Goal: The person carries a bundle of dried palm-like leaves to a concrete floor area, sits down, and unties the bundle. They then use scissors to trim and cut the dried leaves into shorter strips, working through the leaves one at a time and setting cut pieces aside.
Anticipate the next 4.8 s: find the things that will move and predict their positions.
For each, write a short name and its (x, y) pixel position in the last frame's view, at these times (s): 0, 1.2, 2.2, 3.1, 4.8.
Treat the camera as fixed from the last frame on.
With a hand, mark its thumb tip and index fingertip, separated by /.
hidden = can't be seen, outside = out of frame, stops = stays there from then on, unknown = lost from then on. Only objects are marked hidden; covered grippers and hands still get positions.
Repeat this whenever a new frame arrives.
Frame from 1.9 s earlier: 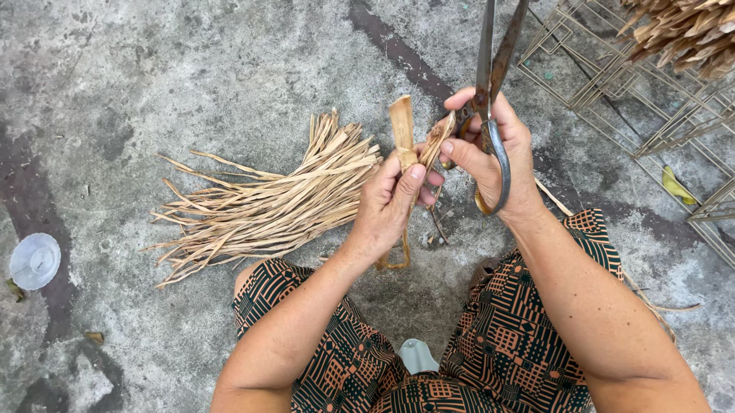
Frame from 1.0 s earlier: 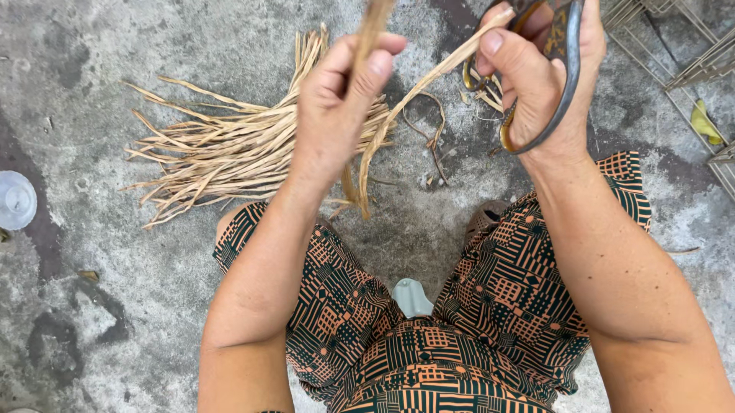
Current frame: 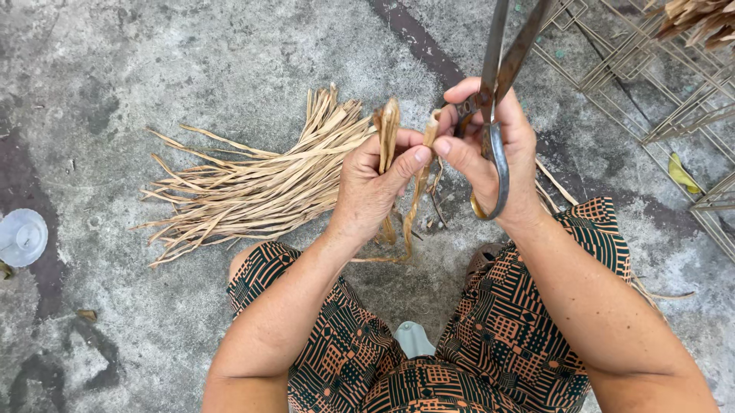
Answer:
large metal scissors: (489, 98) (436, 145) (455, 113) (475, 111) hidden
small bunch of dried leaves: (400, 170) (396, 164) (394, 159) (434, 154) hidden
left hand: (425, 153)/(427, 146) (408, 133)/(412, 127) (407, 129)/(414, 119) (442, 151)/(436, 92) (410, 153)/(413, 125)
right hand: (435, 144)/(455, 99) (399, 190)/(431, 134) (419, 151)/(430, 117) (431, 140)/(466, 90) outside

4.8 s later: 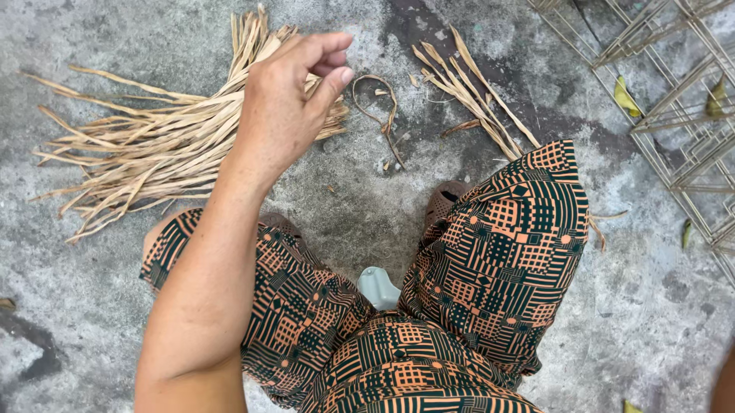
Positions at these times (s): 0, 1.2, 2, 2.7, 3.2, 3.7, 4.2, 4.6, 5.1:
large metal scissors: hidden (559, 62) (546, 28) (514, 48) (490, 37) (469, 42) (474, 37) (406, 72) (387, 86)
small bunch of broad dried leaves: hidden hidden (321, 46) (380, 117) (364, 129) (364, 131) (362, 134) (339, 118) (339, 113)
left hand: (348, 73)/(349, 36) (309, 146)/(308, 139) (343, 61)/(351, 50) (406, 130)/(405, 108) (396, 108)/(404, 93) (391, 107)/(397, 103) (395, 114)/(401, 99) (350, 76)/(351, 64) (356, 75)/(359, 73)
right hand: (685, 64)/(693, 47) (508, 108)/(523, 76) (478, 88)/(501, 34) (436, 109)/(463, 38) (421, 93)/(449, 27) (408, 97)/(431, 33) (413, 88)/(433, 26) (375, 130)/(402, 50) (360, 152)/(391, 68)

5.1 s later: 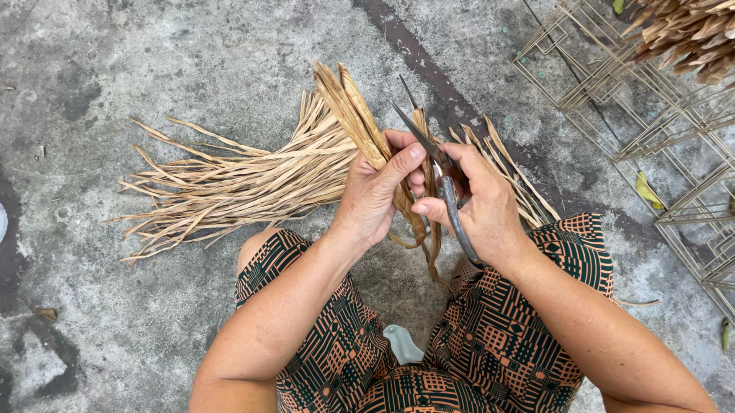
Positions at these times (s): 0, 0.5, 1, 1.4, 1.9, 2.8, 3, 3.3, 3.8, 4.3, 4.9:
large metal scissors: (439, 161) (449, 158) (484, 126) (489, 127) (515, 120) (453, 149) (452, 152) (454, 149) (481, 137) (499, 121) (501, 126)
small bunch of broad dried leaves: (396, 178) (399, 178) (419, 187) (422, 181) (414, 190) (408, 180) (408, 180) (409, 181) (425, 168) (417, 184) (412, 187)
left hand: (414, 150)/(416, 149) (422, 152)/(423, 149) (441, 166)/(456, 149) (447, 180)/(450, 194) (425, 171)/(449, 169) (417, 157)/(427, 156) (418, 156)/(428, 158) (419, 158)/(433, 160) (441, 173)/(429, 130) (428, 165)/(433, 150) (432, 172)/(435, 164)
right hand: (410, 210)/(442, 147) (424, 199)/(436, 156) (449, 158)/(466, 123) (445, 164)/(469, 121) (467, 154)/(481, 116) (419, 180)/(448, 135) (420, 185)/(440, 142) (427, 176)/(440, 146) (433, 171)/(462, 130) (448, 159)/(469, 121) (450, 158)/(471, 120)

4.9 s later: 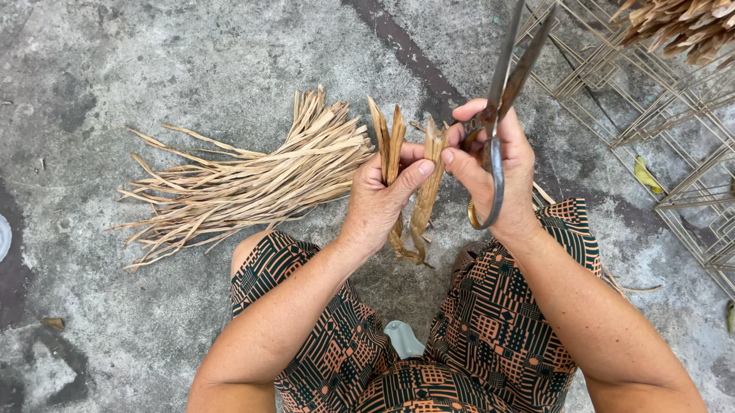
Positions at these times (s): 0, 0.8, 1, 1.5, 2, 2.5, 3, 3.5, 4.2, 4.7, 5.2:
large metal scissors: (491, 118) (426, 144) (424, 143) (425, 145) (425, 145) (428, 147) (452, 127) (450, 129) (419, 129) (622, 105) (613, 150)
small bunch of broad dried leaves: (407, 184) (377, 170) (381, 170) (385, 172) (384, 173) (386, 174) (399, 172) (403, 167) (376, 146) (530, 119) (711, 259)
left hand: (425, 168)/(428, 159) (386, 138)/(383, 130) (391, 140)/(386, 134) (395, 138)/(392, 137) (391, 136)/(388, 130) (394, 137)/(394, 131) (411, 145)/(414, 134) (418, 145)/(427, 134) (372, 115)/(400, 113) (443, 188)/(449, 178) (413, 188)/(414, 154)
right hand: (443, 153)/(462, 113) (402, 191)/(432, 132) (399, 190)/(430, 131) (401, 191)/(436, 134) (396, 193)/(432, 133) (401, 191)/(433, 138) (425, 161)/(434, 129) (422, 160)/(430, 128) (402, 174)/(409, 127) (581, 94)/(596, 69) (695, 208)/(705, 195)

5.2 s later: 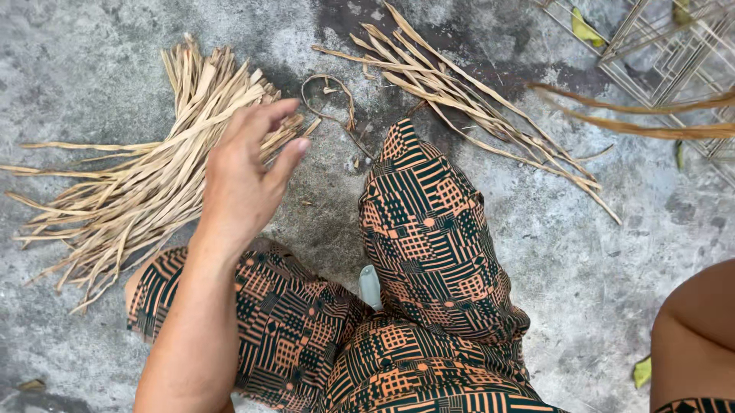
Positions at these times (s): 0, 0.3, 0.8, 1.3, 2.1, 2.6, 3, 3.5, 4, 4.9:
large metal scissors: (533, 14) (537, 33) (426, 56) (414, 97) (402, 64) (413, 85) (429, 70) (476, 19) (502, 19) (533, 105)
small bunch of broad dried leaves: (655, 117) (588, 58) (467, 94) (468, 98) hidden hidden hidden hidden hidden hidden
single dried leaf strip: hidden hidden hidden hidden hidden hidden (417, 67) (443, 34) (451, 2) hidden
left hand: (308, 143)/(293, 100) (269, 167)/(259, 132) (272, 213)/(261, 173) (284, 212)/(275, 170) (293, 222)/(284, 181) (304, 218)/(296, 171) (318, 230)/(311, 180) (335, 236)/(330, 184) (348, 234)/(345, 183) (199, 110)/(198, 103)
right hand: (631, 64)/(642, 44) (551, 40)/(548, 29) (436, 79)/(437, 48) (428, 119)/(425, 93) (409, 75)/(405, 65) (420, 97)/(419, 74) (423, 87)/(424, 72) (454, 17)/(453, 13) (463, 4)/(464, 1) (526, 127)/(538, 100)

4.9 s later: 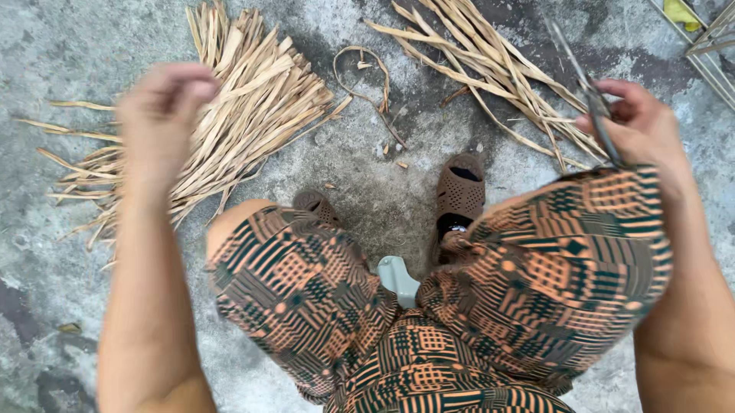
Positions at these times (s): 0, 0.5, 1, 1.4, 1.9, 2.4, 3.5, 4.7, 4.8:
large metal scissors: (593, 98) (581, 88) (557, 67) (496, 16) outside outside (364, 31) (407, 6) outside
small bunch of thin dried leaves: hidden hidden (240, 108) (107, 66) (367, 56) (366, 75) (304, 94) (320, 89) (333, 82)
left hand: (209, 85)/(208, 76) (305, 135)/(294, 121) (257, 86)/(256, 73) (103, 29)/(111, 14) (383, 85)/(391, 43) (402, 59)/(392, 38) (306, 19)/(313, 8) (329, 29)/(330, 12) (350, 33)/(347, 18)

